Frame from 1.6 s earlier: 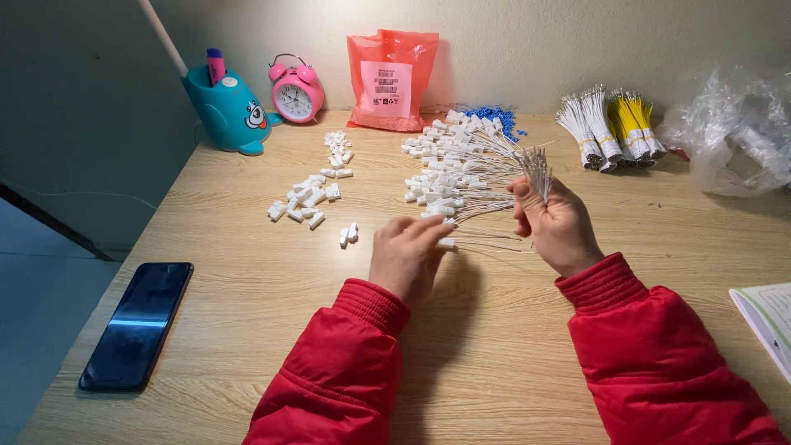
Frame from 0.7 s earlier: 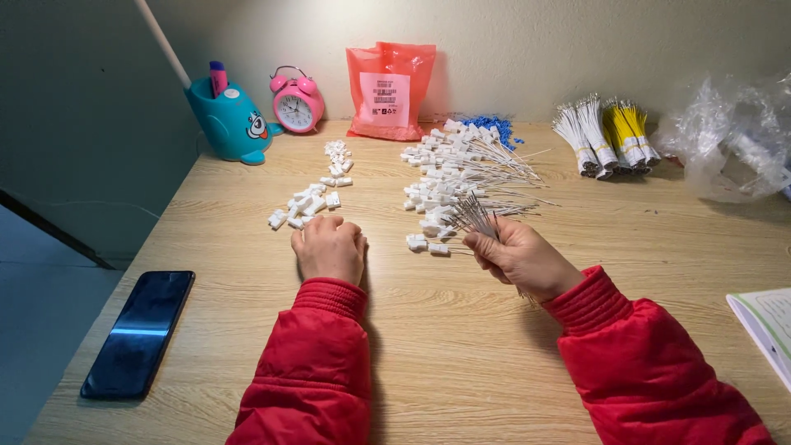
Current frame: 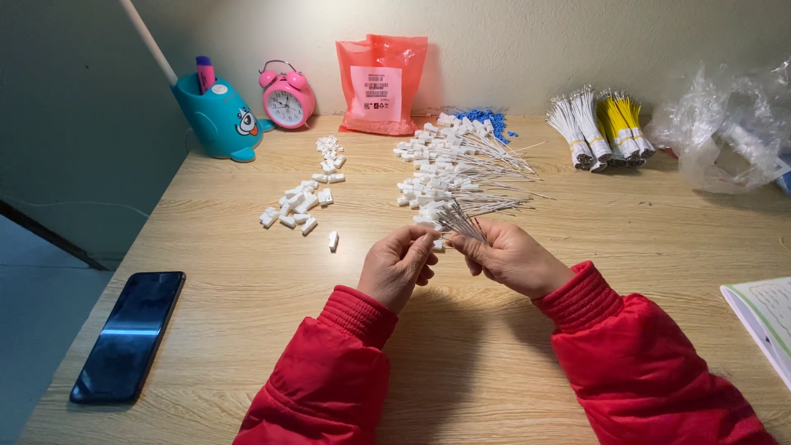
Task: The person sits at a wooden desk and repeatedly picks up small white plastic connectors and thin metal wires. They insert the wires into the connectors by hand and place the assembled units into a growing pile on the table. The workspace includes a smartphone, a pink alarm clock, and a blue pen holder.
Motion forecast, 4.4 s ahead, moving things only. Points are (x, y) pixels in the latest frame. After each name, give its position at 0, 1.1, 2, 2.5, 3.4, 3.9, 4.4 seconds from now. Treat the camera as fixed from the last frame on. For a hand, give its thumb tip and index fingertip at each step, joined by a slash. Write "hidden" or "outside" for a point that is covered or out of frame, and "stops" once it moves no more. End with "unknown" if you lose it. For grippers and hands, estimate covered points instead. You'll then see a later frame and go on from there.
bunch of thin white wires: (463, 225) (475, 217) (467, 227) (463, 232) (547, 167) (476, 214) (464, 224)
small white plastic connector: (436, 235) (428, 240) (437, 244) (439, 245) (437, 245) (441, 264) (441, 264)
small white plastic connector: (332, 241) (332, 241) (332, 241) (332, 241) (332, 241) (381, 241) (441, 242)
left hand: (431, 236)/(439, 234) (428, 242)/(435, 229) (430, 240)/(433, 235) (431, 242)/(432, 237) (432, 241)/(430, 234) (339, 242)/(330, 240) (437, 238)/(440, 229)
right hand: (453, 235)/(462, 256) (463, 233)/(464, 238) (462, 244)/(465, 251) (460, 246)/(463, 250) (532, 175)/(526, 189) (466, 219)/(469, 242) (459, 231)/(459, 254)

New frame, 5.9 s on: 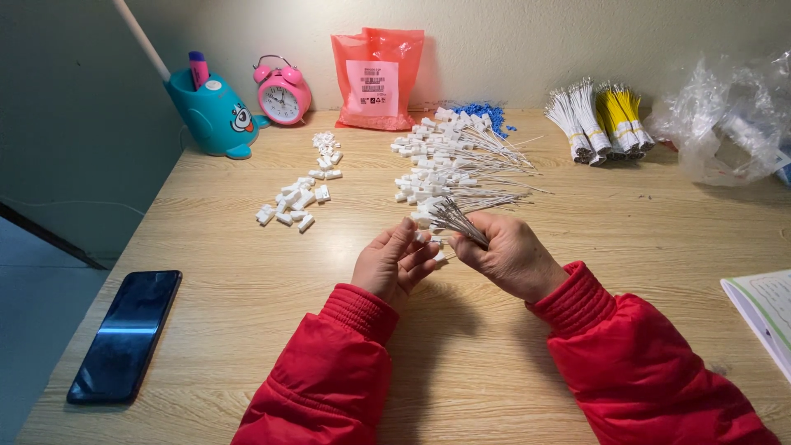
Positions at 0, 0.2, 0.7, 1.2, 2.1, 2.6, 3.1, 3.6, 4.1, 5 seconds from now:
bunch of thin white wires: (460, 221) (460, 222) (463, 221) (457, 224) (452, 230) (454, 219) (483, 196) (469, 211) (457, 221) (463, 218)
small white plastic connector: hidden hidden hidden hidden hidden hidden hidden hidden (431, 236) (477, 277)
left hand: (411, 219)/(414, 228) (413, 219)/(414, 234) (412, 217)/(412, 237) (418, 221)/(415, 239) (429, 226)/(423, 240) (430, 223)/(416, 227) (314, 224)/(305, 218) (328, 226)/(328, 226) (431, 240)/(432, 225) (432, 232)/(432, 238)
right hand: (456, 238)/(463, 246) (458, 237)/(464, 246) (460, 236)/(462, 241) (457, 239)/(459, 245) (450, 245)/(457, 251) (451, 231)/(453, 241) (475, 209)/(478, 225) (464, 213)/(458, 236) (453, 228)/(451, 251) (438, 227)/(448, 240)

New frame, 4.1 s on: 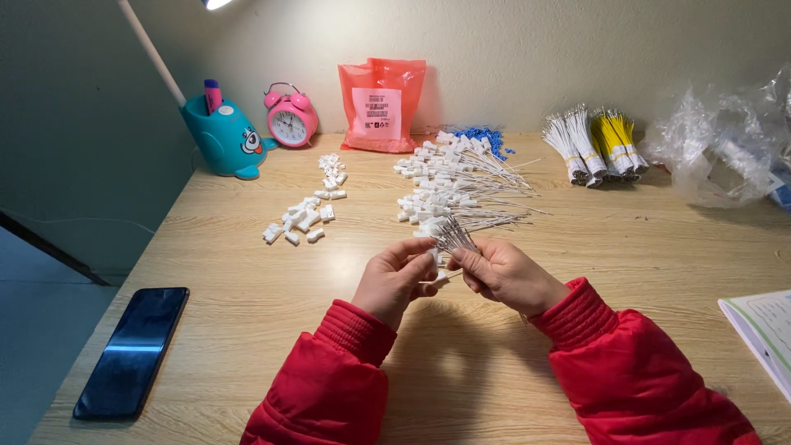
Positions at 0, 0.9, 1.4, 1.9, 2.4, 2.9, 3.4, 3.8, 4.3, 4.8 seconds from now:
bunch of thin white wires: (459, 240) (464, 237) (484, 221) (474, 230) (475, 230) (469, 236) (464, 237) (564, 180) (510, 243) (489, 249)
small white plastic connector: (434, 255) (478, 294) (452, 270) (428, 247) (430, 245) (442, 249) (443, 250) (431, 263) (435, 272) (435, 272)
small white plastic connector: (315, 235) (315, 235) (315, 235) (315, 235) (315, 235) (315, 235) (315, 235) (315, 235) (359, 237) (415, 240)
left hand: (434, 258)/(435, 243) (434, 251)/(435, 256) (481, 302)/(481, 299) (421, 247)/(421, 239) (420, 245)/(422, 240) (435, 250)/(433, 243) (436, 250)/(434, 245) (426, 253)/(422, 247) (320, 240)/(318, 234) (417, 241)/(422, 231)
right hand: (454, 246)/(453, 269) (440, 245)/(450, 259) (468, 231)/(482, 253) (460, 246)/(471, 263) (467, 245)/(471, 254) (466, 250)/(470, 260) (450, 251)/(450, 259) (543, 182)/(530, 193) (496, 246)/(486, 249) (482, 256)/(468, 267)

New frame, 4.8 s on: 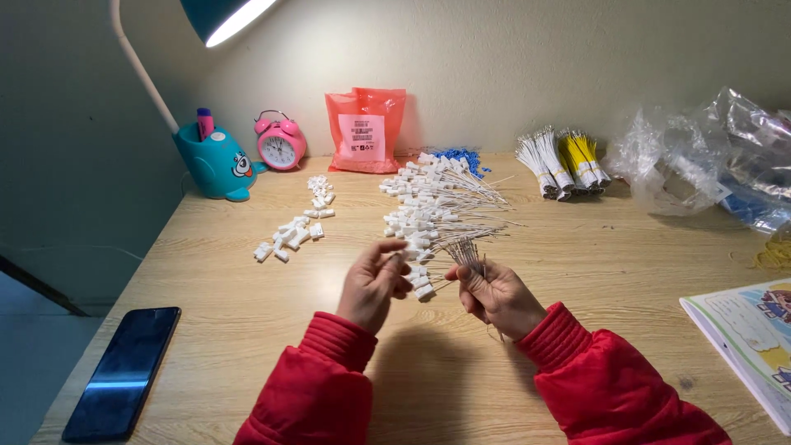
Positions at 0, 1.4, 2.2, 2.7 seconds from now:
small white plastic connector: (399, 253) (433, 277) stops
left hand: (401, 255)/(406, 245) (430, 272)/(437, 278) (421, 274)/(429, 269) (421, 274)/(433, 274)
right hand: (462, 266)/(450, 278) (447, 279)/(452, 275) (462, 277)/(469, 285) (456, 280)/(467, 289)

